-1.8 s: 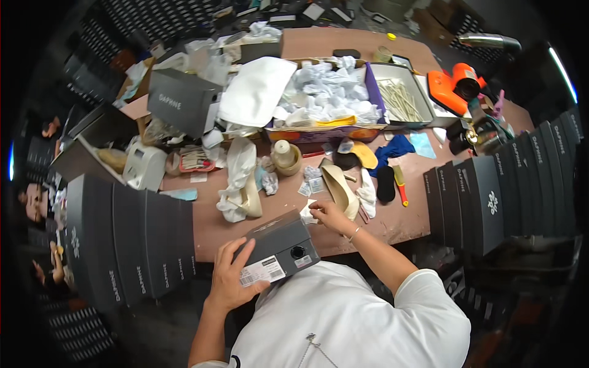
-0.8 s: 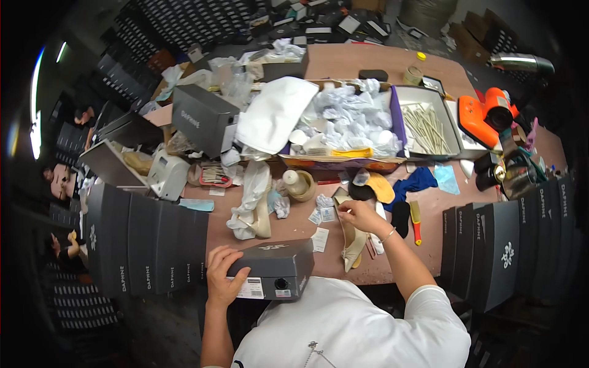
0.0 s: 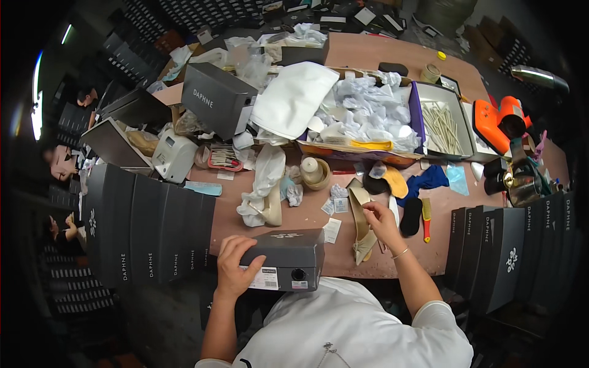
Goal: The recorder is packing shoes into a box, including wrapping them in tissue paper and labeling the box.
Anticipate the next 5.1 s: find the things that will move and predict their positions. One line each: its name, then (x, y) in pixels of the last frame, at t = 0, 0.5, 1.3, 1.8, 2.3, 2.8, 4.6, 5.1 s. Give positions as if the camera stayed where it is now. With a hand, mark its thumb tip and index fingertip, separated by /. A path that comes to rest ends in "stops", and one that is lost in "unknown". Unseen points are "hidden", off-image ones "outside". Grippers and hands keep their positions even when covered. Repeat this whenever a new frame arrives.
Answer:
dark gray shoe box: (285, 259) (284, 258) (277, 249) stops
cream high-heeled shoe: (271, 202) (271, 202) (271, 202) (255, 182) (250, 188) stops
white tissue wrapping paper: (263, 182) (263, 182) (263, 182) (235, 176) (231, 180) stops
light blue label backing sheet: (284, 188) (284, 188) (284, 188) (284, 188) (280, 191) (252, 185) (212, 172) (212, 172)
white size 225 barcode label: hidden hidden hidden (279, 199) (277, 201) hidden (302, 194) (316, 191)
left hand: (263, 257)/(253, 243) (266, 259)/(256, 244) (267, 214)/(278, 209) (258, 210)/(249, 204) (275, 221)/(270, 217) (215, 222)/(243, 195) (217, 183)/(210, 166) (226, 226)/(219, 209)
right hand: (364, 212)/(363, 207) (344, 192)/(344, 187) (295, 214)/(288, 205) (291, 211)/(303, 192) (285, 195)/(287, 199) (285, 217)/(278, 212) (321, 183)/(323, 178) (335, 189)/(336, 189)

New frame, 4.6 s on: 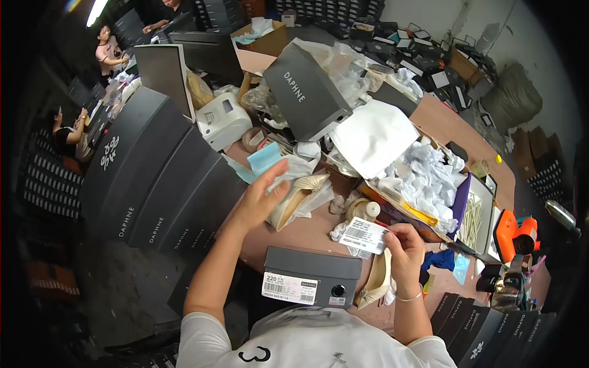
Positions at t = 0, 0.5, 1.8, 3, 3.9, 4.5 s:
white size 225 barcode label: (364, 236) (387, 243) (275, 289) (258, 298) (257, 301) (250, 295)
white size 220 barcode label: (289, 288) (289, 288) (289, 288) (295, 299) stops
left hand: (283, 183)/(278, 159) (283, 236)/(282, 214) (294, 288)/(293, 260) (292, 319)/(291, 270) (293, 319)/(290, 269) (288, 325)/(285, 263)
right hand: (387, 236)/(390, 231) (405, 250)/(404, 250) (317, 290)/(330, 258) (321, 295)/(332, 284) (325, 297)/(327, 289) (323, 300)/(324, 298)

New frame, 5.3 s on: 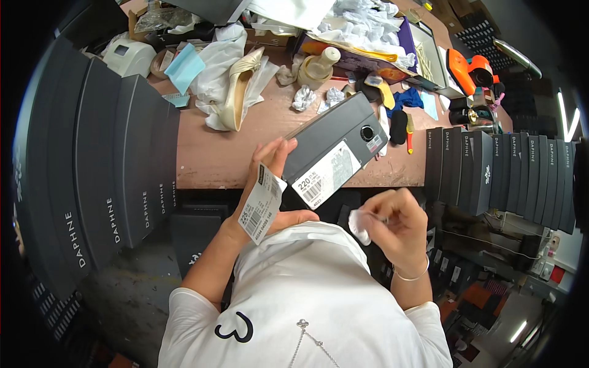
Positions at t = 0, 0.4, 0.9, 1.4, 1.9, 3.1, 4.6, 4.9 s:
white size 225 barcode label: (261, 204) (263, 194) (261, 192) (263, 190) (246, 174) (258, 164) (256, 169) (253, 171)
white size 220 barcode label: (318, 181) (311, 187) (312, 198) (313, 189) (312, 192) (310, 198) (320, 192) (358, 178)
left hand: (316, 221)/(280, 137) (317, 212)/(268, 130) (319, 217)/(264, 128) (320, 214)/(269, 126) (300, 187)/(270, 120) (294, 160)/(280, 115) (294, 163)/(281, 116) (291, 166)/(282, 122)
right hand: (360, 221)/(371, 213) (319, 194)/(318, 187) (319, 198)/(306, 192) (321, 194)/(313, 183) (318, 189)/(307, 176) (318, 193)/(298, 182) (340, 192)/(328, 186) (345, 198)/(339, 163)

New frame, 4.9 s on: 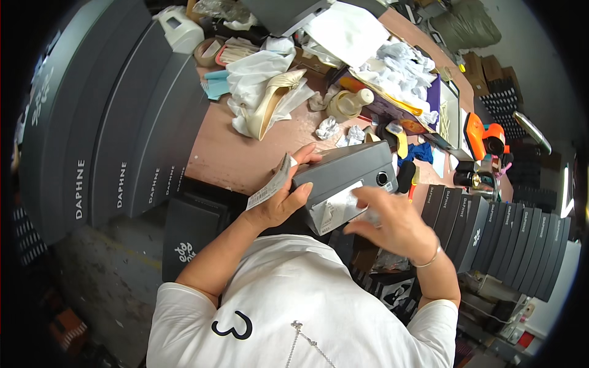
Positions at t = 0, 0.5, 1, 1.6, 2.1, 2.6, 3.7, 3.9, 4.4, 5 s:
dark gray shoe box: (345, 180) (344, 183) (337, 183) (315, 173) (315, 173) (315, 173) (330, 168) (325, 176) stops
white size 225 barcode label: (271, 183) (269, 185) (264, 182) (321, 226) (374, 265) (359, 269) (319, 181) (326, 182) (318, 184) (321, 179)
white size 220 barcode label: (366, 214) (352, 230) (422, 214) (382, 270) hidden hidden hidden hidden hidden hidden
left hand: (308, 188)/(310, 146) (310, 191)/(311, 149) (303, 186)/(304, 144) (289, 163)/(289, 130) (380, 232)/(392, 210) (367, 239)/(379, 221) (342, 191)/(345, 171) (345, 190)/(353, 154) (345, 192)/(346, 168) (343, 189)/(348, 161)
right hand: (349, 230)/(353, 198) (341, 231)/(352, 228) (408, 213)/(420, 214) (398, 267)/(387, 268) (412, 264)/(408, 265) (382, 253)/(381, 260) (372, 166)/(377, 155) (369, 170)/(374, 159) stops

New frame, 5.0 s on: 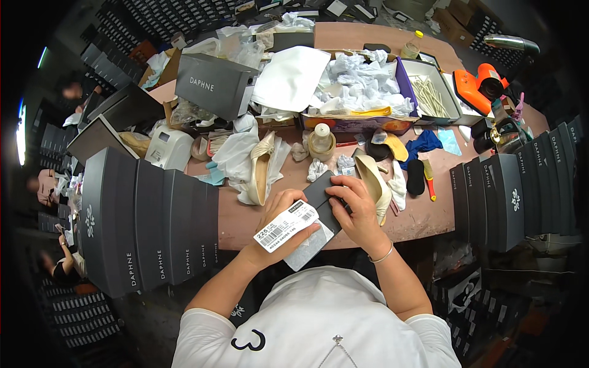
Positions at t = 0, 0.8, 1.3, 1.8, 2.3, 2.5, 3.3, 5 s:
white size 225 barcode label: (286, 226) (291, 222) (292, 233) (295, 228) (276, 241) (261, 262) (290, 245) (428, 292)
left hand: (313, 226)/(304, 203) (312, 222)/(310, 200) (307, 231)/(311, 204) (311, 225)/(315, 203) (297, 238)/(298, 229) (285, 258)/(282, 255) (302, 240)/(306, 224) (441, 288)/(452, 276)
right hand: (333, 202)/(332, 191) (332, 203)/(332, 192) (333, 203)/(333, 191) (332, 203)/(332, 191) (334, 201)/(332, 190) (334, 201)/(333, 190) (336, 199)/(334, 188) (469, 261)/(471, 259)

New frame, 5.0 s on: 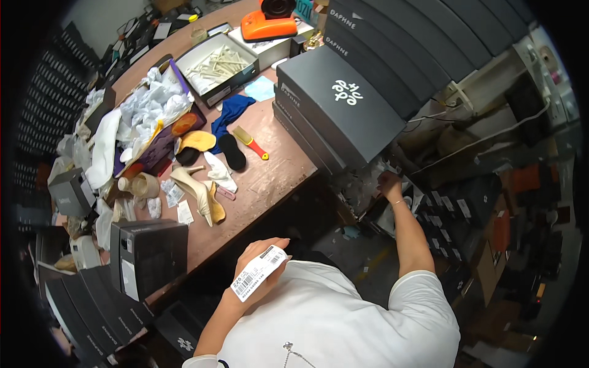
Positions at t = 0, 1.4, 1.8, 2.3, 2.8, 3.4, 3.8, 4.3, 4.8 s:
white size 225 barcode label: (259, 273) (145, 293) (139, 293) (140, 273) (137, 280) (138, 279) (138, 279) (139, 278) (138, 270)
left hand: (286, 258)/(287, 241) (185, 313)/(186, 301) (143, 302)/(136, 293) (139, 301)/(118, 280) (152, 298)/(119, 278) (150, 292)/(121, 276) stops
right hand: (378, 181)/(379, 178) (149, 287)/(145, 285) (133, 281)/(128, 274) (132, 260)/(133, 249) (132, 265)/(131, 255) (133, 267)/(131, 257) (134, 270)/(131, 257) (136, 270)/(130, 255) (166, 300)/(136, 285)

